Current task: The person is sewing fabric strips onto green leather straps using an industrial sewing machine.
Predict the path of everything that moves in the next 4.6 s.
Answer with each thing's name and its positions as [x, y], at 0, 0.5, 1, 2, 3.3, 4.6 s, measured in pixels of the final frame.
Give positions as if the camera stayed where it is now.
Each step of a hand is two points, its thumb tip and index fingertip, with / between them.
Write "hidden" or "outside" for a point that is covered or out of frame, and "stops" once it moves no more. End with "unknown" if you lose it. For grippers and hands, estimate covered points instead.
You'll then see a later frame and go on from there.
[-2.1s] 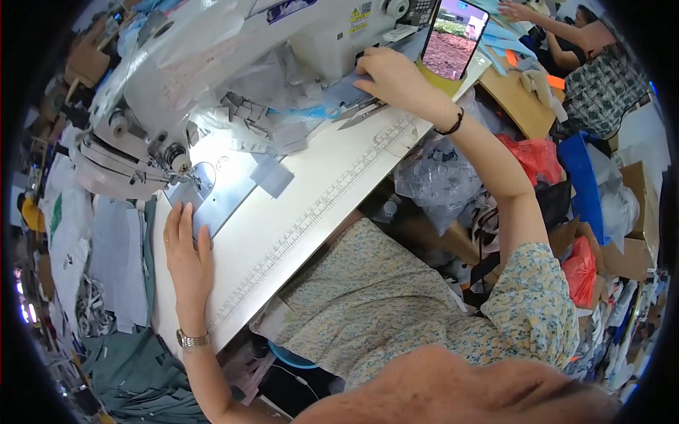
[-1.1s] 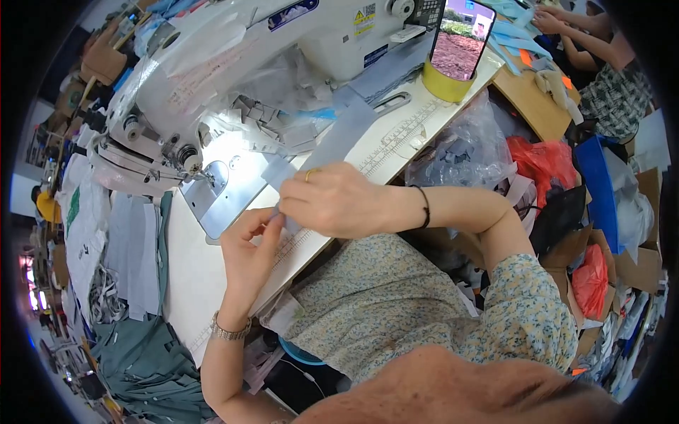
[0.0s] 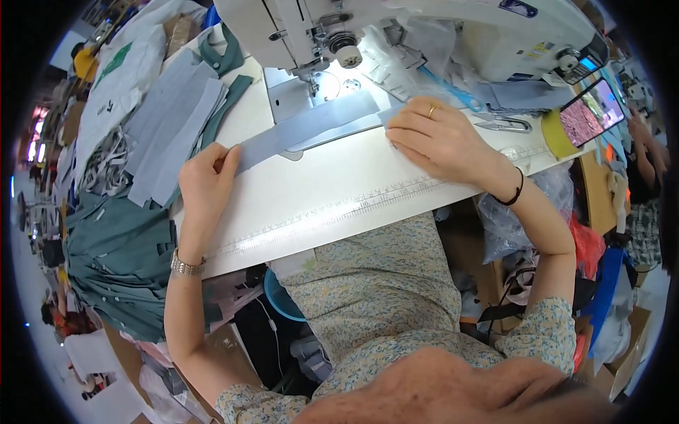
grey-blue fabric strip: [308, 127] [300, 122] [300, 122] [226, 158] [220, 158] [287, 158]
small grey fabric square: [389, 118] [389, 118] [389, 160] [312, 114] [323, 109] [311, 108]
long green strap: [217, 119] [217, 119] [217, 119] [217, 119] [217, 119] [216, 172]
left hand: [236, 149]/[224, 164] [266, 146]/[265, 131] [378, 217]/[386, 179] [286, 123]/[295, 113] [308, 123]/[317, 113] [183, 217]/[178, 209]
right hand: [396, 140]/[392, 131] [412, 109]/[405, 95] [424, 140]/[419, 126] [332, 150]/[327, 126] [347, 142]/[336, 124] [351, 123]/[334, 107]

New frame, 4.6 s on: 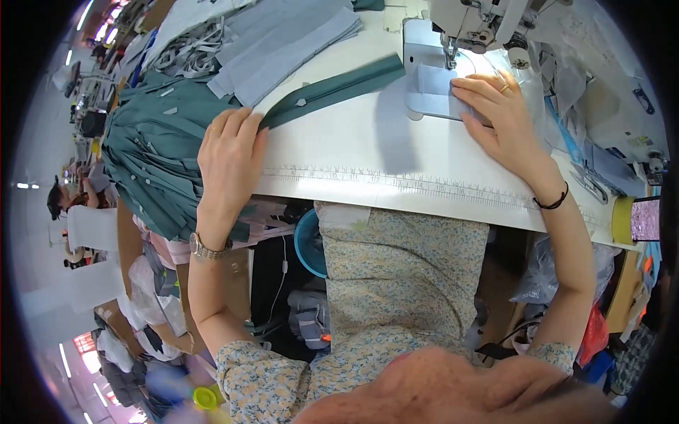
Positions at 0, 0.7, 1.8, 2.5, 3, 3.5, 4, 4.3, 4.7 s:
grey-blue fabric strip: [393, 114] [367, 97] hidden [359, 67] [341, 74] [375, 88] hidden hidden hidden
long green strap: [324, 93] [338, 16] [312, 83] [326, 74] [328, 79] [379, 67] [363, 81] [367, 80] [403, 78]
grey-blue fabric strip: hidden hidden hidden hidden hidden hidden [294, 48] [268, 59] [297, 53]
left hand: [261, 124]/[260, 113] [343, 35]/[338, 28] [419, 90]/[439, 76] [417, 95]/[429, 83] [413, 104]/[433, 86] [331, 80]/[353, 60] [336, 34]/[334, 27] [334, 33]/[333, 33] [377, 55]/[381, 49]
right hand: [466, 114]/[457, 91] [459, 116]/[454, 95] [460, 124]/[456, 104] [460, 127]/[457, 107] [470, 114]/[462, 92] [472, 112]/[460, 94] stops

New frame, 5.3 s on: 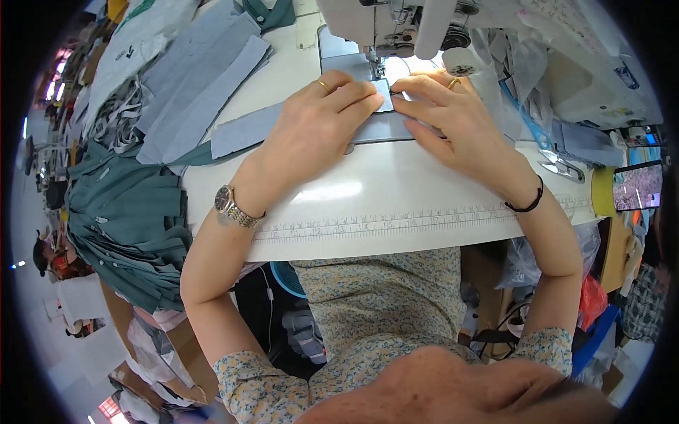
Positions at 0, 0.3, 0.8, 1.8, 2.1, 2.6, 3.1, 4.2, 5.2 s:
grey-blue fabric strip: hidden hidden hidden hidden hidden hidden hidden [260, 97] [324, 98]
long green strap: [199, 155] [203, 157] [210, 156] [216, 134] [228, 126] [221, 139] [173, 195] [153, 168] [190, 185]
grey-blue fabric strip: [260, 126] [265, 125] [264, 123] [264, 102] [271, 93] [254, 99] [296, 65] stops
left hand: [356, 116]/[379, 97] [358, 116]/[378, 96] [360, 118]/[377, 96] [351, 107]/[371, 90] [349, 100]/[369, 82] [349, 89]/[363, 71] [157, 171]/[157, 153] [100, 113]/[101, 98] [306, 156]/[312, 137]
right hand: [410, 124]/[397, 104] [408, 125]/[397, 107] [410, 113]/[401, 98] [402, 121]/[393, 89] [401, 116]/[390, 78] [401, 113]/[394, 84] [410, 110]/[395, 93] [267, 155]/[244, 135] [354, 143]/[331, 125]

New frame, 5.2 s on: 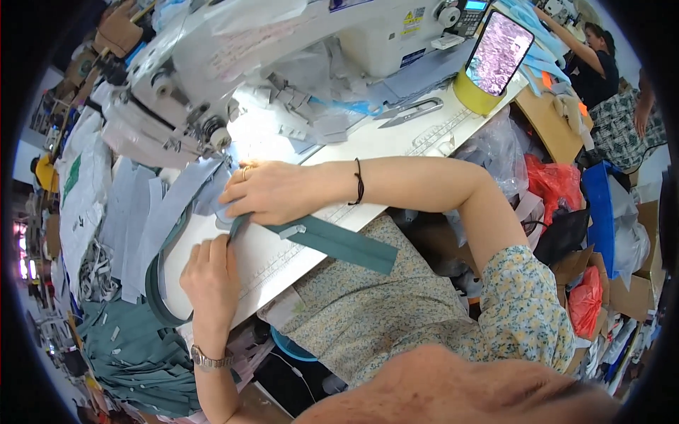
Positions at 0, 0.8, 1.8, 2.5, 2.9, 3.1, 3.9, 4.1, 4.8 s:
long green strap: [159, 302] [162, 295] [155, 239] [159, 239] [159, 239] [159, 239] [188, 218] [177, 237] [181, 219]
left hand: [221, 247]/[216, 233] [219, 241]/[216, 242] [232, 200]/[227, 188] [235, 200]/[232, 181] [237, 195]/[233, 179] [238, 196]/[234, 178] [163, 237]/[156, 227] [105, 279]/[106, 276] [101, 297]/[103, 301]
right hand: [249, 219]/[228, 216] [249, 225]/[233, 218] [270, 192]/[250, 181] [270, 193]/[254, 185] [269, 193]/[253, 186] [269, 190]/[258, 184] [280, 158]/[264, 161] [274, 163]/[259, 167] [260, 179]/[253, 180]

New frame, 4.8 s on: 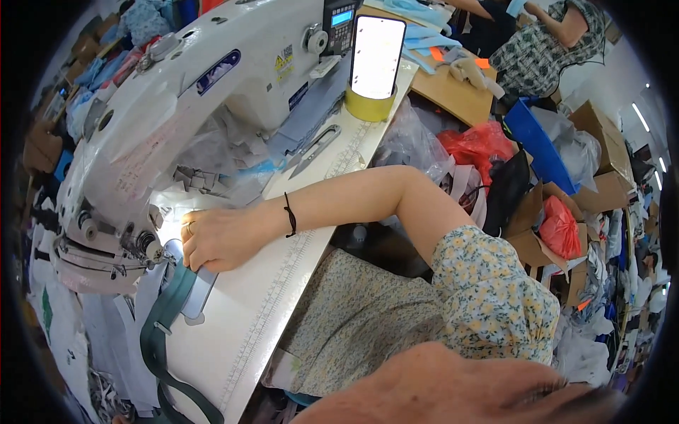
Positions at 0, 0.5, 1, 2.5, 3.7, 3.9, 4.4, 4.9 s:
long green strap: [156, 329] [151, 346] [149, 353] [145, 350] [150, 360] [160, 341] [158, 339] [154, 339]
narrow grey satin ribbon: hidden [257, 330] [201, 273] [202, 274] [183, 283] [187, 297] [175, 318] [171, 315]
left hand: [121, 420]/[124, 423] [249, 354]/[246, 336] [203, 283]/[197, 283] [199, 286]/[195, 284] [171, 298]/[162, 289] [141, 333]/[134, 327] [147, 347]/[140, 335] [131, 333]/[125, 325]
right hand: [207, 267]/[201, 270] [208, 266]/[198, 272] [213, 262]/[200, 262] [210, 268]/[200, 261] [212, 261]/[198, 261] [215, 253]/[198, 257] [205, 276]/[195, 274] [203, 276]/[194, 276]

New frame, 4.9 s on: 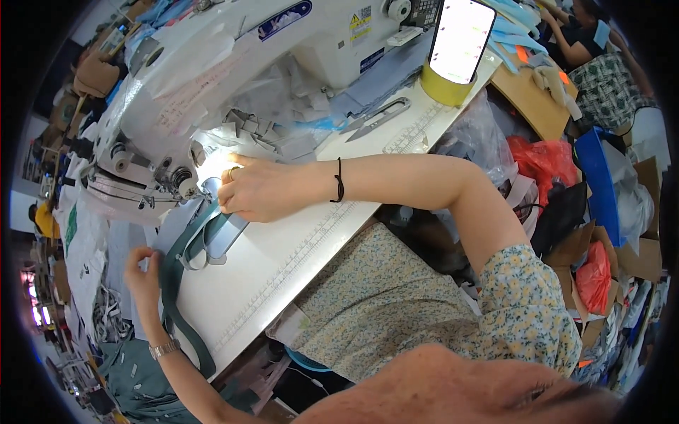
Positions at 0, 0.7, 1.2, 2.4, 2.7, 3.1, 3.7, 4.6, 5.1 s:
long green strap: [173, 265] [174, 279] [169, 280] [169, 274] [168, 273] [168, 268] [170, 287] [246, 266] [180, 283]
grey-blue fabric strip: [173, 226] [178, 217] [173, 214] [169, 216] [170, 218] [164, 214] [182, 238] [190, 209] [186, 216]
narrow grey satin ribbon: [196, 246] hidden hidden hidden hidden hidden hidden [275, 283] [262, 264]
left hand: [152, 254]/[148, 246] [215, 236]/[211, 230] [221, 225]/[220, 209] [218, 220]/[217, 211] [219, 220]/[218, 213] [209, 210]/[210, 197] [240, 266]/[235, 259] [219, 220]/[211, 215] [226, 221]/[224, 213]
right hand: [238, 214]/[230, 212] [250, 207]/[235, 205] [250, 205]/[240, 204] [250, 200]/[233, 197] [251, 200]/[231, 197] [253, 194]/[224, 187] [240, 217]/[222, 218] [242, 220]/[229, 218] [246, 199]/[237, 197]

